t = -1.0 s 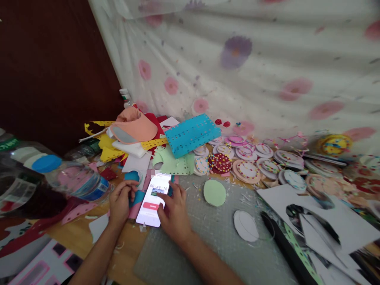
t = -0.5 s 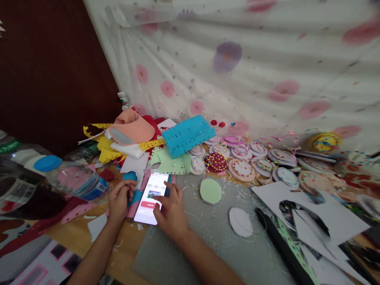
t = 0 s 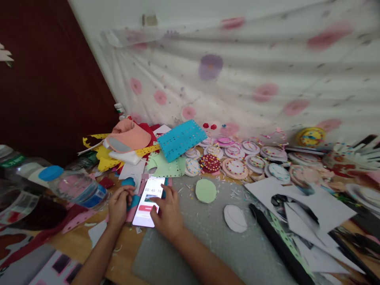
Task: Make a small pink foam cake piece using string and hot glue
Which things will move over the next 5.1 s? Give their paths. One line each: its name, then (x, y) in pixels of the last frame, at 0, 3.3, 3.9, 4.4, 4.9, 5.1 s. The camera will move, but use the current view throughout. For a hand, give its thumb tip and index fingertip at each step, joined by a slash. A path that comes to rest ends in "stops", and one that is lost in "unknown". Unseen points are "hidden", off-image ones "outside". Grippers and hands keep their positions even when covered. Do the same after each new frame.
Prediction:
pale pink foam disc with string: (235, 218) (235, 218) (237, 213) (229, 220) (220, 228) (222, 239)
blue hot glue gun: hidden outside outside outside outside (379, 271)
black smartphone: (149, 201) (139, 196) stops
right hand: (154, 208)/(149, 199) (308, 261)/(294, 250) outside unknown

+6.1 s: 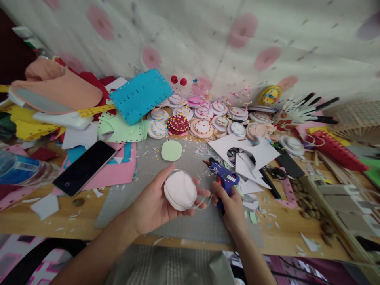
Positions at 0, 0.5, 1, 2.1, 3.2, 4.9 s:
pale pink foam disc with string: (180, 190) (185, 193) (187, 192) (170, 187) (183, 213) (134, 189)
blue hot glue gun: (226, 177) (224, 175) (224, 176) (202, 163) stops
left hand: (176, 165)/(201, 184) (180, 172)/(206, 183) (184, 179)/(202, 178) (164, 181)/(174, 174) (172, 213)/(186, 197) (122, 190)/(123, 186)
right hand: (215, 181)/(218, 188) (213, 181)/(217, 187) (212, 181)/(217, 188) (206, 168)/(206, 172) (194, 208)/(194, 209) unknown

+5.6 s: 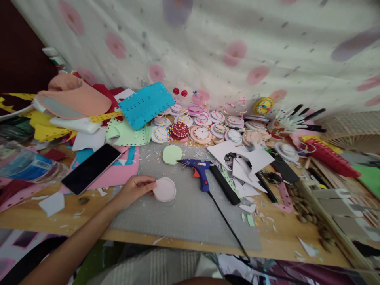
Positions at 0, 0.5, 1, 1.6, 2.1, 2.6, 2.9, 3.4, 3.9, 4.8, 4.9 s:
pale pink foam disc with string: (164, 189) (165, 191) (169, 188) (175, 181) (175, 181) (175, 185) (175, 187) (175, 186) (176, 186) (174, 188) (173, 189)
blue hot glue gun: (199, 168) (199, 168) (199, 168) (200, 166) (211, 157) (212, 153) (210, 159) (212, 160) (217, 156) (205, 184) (205, 184)
left hand: (158, 185)/(158, 186) (158, 186)/(159, 187) (164, 183)/(165, 184) (173, 174)/(174, 172) (172, 177)/(173, 173) (171, 178)/(176, 177) (173, 179)/(178, 177) (173, 179)/(177, 179) (172, 185)/(177, 182) (170, 200)/(176, 181) (171, 198)/(177, 181)

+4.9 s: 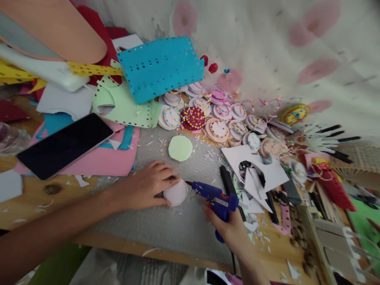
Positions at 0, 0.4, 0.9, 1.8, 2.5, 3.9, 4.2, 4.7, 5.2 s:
blue hot glue gun: (218, 199) (215, 198) (215, 198) (218, 202) (216, 206) (222, 207) (220, 208) stops
right hand: (206, 204)/(210, 203) (204, 204)/(206, 203) (207, 205)/(208, 207) (209, 211)/(209, 214) (210, 215)/(211, 221) (213, 217)/(213, 222) (212, 220)/(215, 226) (212, 222)/(216, 229) (213, 222)/(216, 229)

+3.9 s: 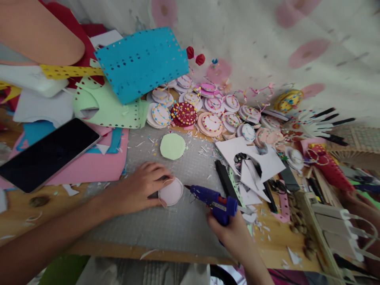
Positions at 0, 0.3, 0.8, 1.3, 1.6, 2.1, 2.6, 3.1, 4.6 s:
pale pink foam disc with string: (171, 192) (171, 191) (171, 191) (171, 191) (171, 191) (171, 192) (170, 192) (175, 203) (174, 203)
blue hot glue gun: (217, 203) (215, 205) (213, 206) (215, 208) (216, 205) (216, 202) (224, 202) (224, 212) (251, 214)
left hand: (165, 202)/(175, 182) (165, 202)/(175, 182) (166, 201)/(175, 181) (166, 202)/(176, 182) (165, 202)/(175, 182) (166, 201)/(175, 184) (167, 202)/(174, 182) (171, 215)/(181, 193) (169, 215)/(181, 194)
right hand: (209, 214)/(210, 218) (209, 217)/(212, 223) (208, 219)/(213, 225) (209, 219)/(213, 226) (209, 219)/(212, 224) (208, 213)/(211, 218) (209, 208)/(207, 209) (212, 217)/(217, 232) (230, 214)/(228, 232)

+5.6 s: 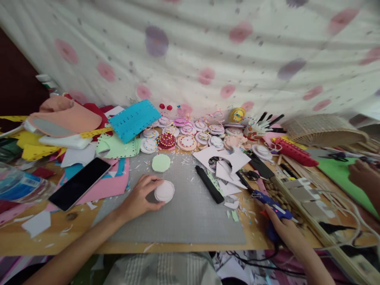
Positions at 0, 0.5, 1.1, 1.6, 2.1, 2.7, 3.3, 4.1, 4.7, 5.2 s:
pale pink foam disc with string: (164, 191) (162, 167) (164, 171) (170, 173) (168, 176) (169, 176) (167, 181) (161, 173) stops
blue hot glue gun: (275, 213) (275, 204) (268, 202) stops
left hand: (162, 199)/(166, 183) (162, 174)/(159, 161) (164, 181)/(160, 163) (157, 174)/(164, 167) (160, 171)/(163, 169) (161, 175)/(164, 171) (161, 182)/(173, 172) (161, 181)/(163, 164) stops
right hand: (264, 208)/(272, 226) (270, 207)/(273, 215) (169, 171)/(170, 181) (174, 171)/(176, 179) (173, 175)/(175, 183) (175, 169)/(176, 181) (173, 168)/(173, 183) (172, 173)/(171, 171) stops

